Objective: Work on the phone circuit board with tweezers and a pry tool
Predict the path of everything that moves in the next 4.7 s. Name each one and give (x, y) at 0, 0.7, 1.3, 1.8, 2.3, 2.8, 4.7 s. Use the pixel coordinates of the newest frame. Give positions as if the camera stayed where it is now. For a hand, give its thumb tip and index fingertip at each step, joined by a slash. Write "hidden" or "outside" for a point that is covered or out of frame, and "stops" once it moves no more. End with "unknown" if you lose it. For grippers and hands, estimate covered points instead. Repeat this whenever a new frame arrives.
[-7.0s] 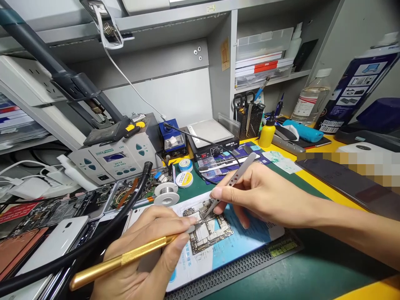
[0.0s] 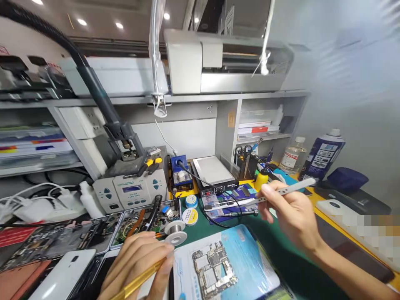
gold-handled pry tool: (138, 283) (155, 285) hidden hidden hidden hidden hidden
silver tweezers: (281, 192) (254, 197) (254, 202) (277, 193) (281, 234) (297, 259) (262, 211)
white spool of thin wire: (175, 232) (175, 232) (175, 232) (181, 222) (223, 229) (232, 236) (195, 228)
left hand: (160, 253)/(171, 253) (158, 283)/(154, 268) (165, 253)/(166, 231) (191, 220)/(188, 207) (215, 244)/(224, 237) (225, 254)/(243, 247) (192, 232)/(198, 231)
right hand: (262, 187)/(260, 204) (237, 202)/(235, 201) (237, 205)/(235, 207) (258, 186)/(255, 207) (247, 240)/(232, 235) (256, 258)/(243, 257) (245, 207)/(249, 223)

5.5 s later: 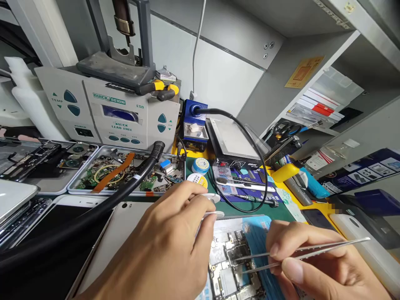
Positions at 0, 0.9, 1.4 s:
right hand: (282, 264)/(278, 269) (276, 263)/(270, 262) (275, 259)/(270, 267)

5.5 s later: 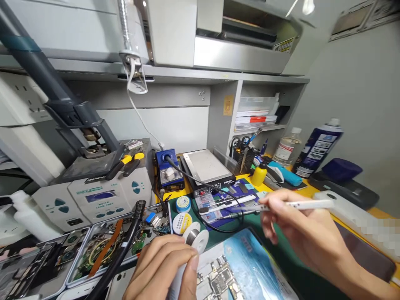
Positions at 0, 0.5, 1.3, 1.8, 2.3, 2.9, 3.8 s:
silver tweezers: (288, 206) (312, 224) hidden hidden hidden hidden hidden
black-handled scissors: (238, 149) (238, 149) (238, 149) (238, 149) (244, 142) (253, 132) (320, 280)
right hand: (268, 200)/(261, 209) (286, 217)/(275, 217) (285, 184)/(282, 176) (249, 143)/(249, 136) (242, 122)/(237, 129) (247, 129)/(247, 127) (364, 290)/outside

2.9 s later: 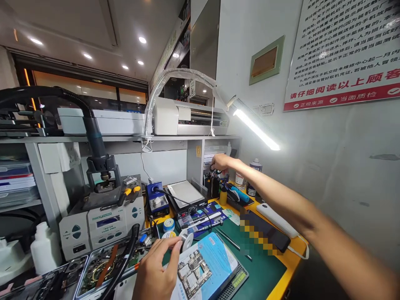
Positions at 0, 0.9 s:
black-handled scissors: (212, 167) (251, 253)
right hand: (208, 166)/(209, 164) (261, 245)/(261, 260)

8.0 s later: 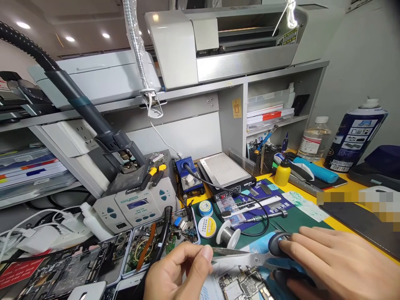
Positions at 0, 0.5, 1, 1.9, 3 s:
black-handled scissors: hidden hidden (284, 220) (280, 197) (293, 178)

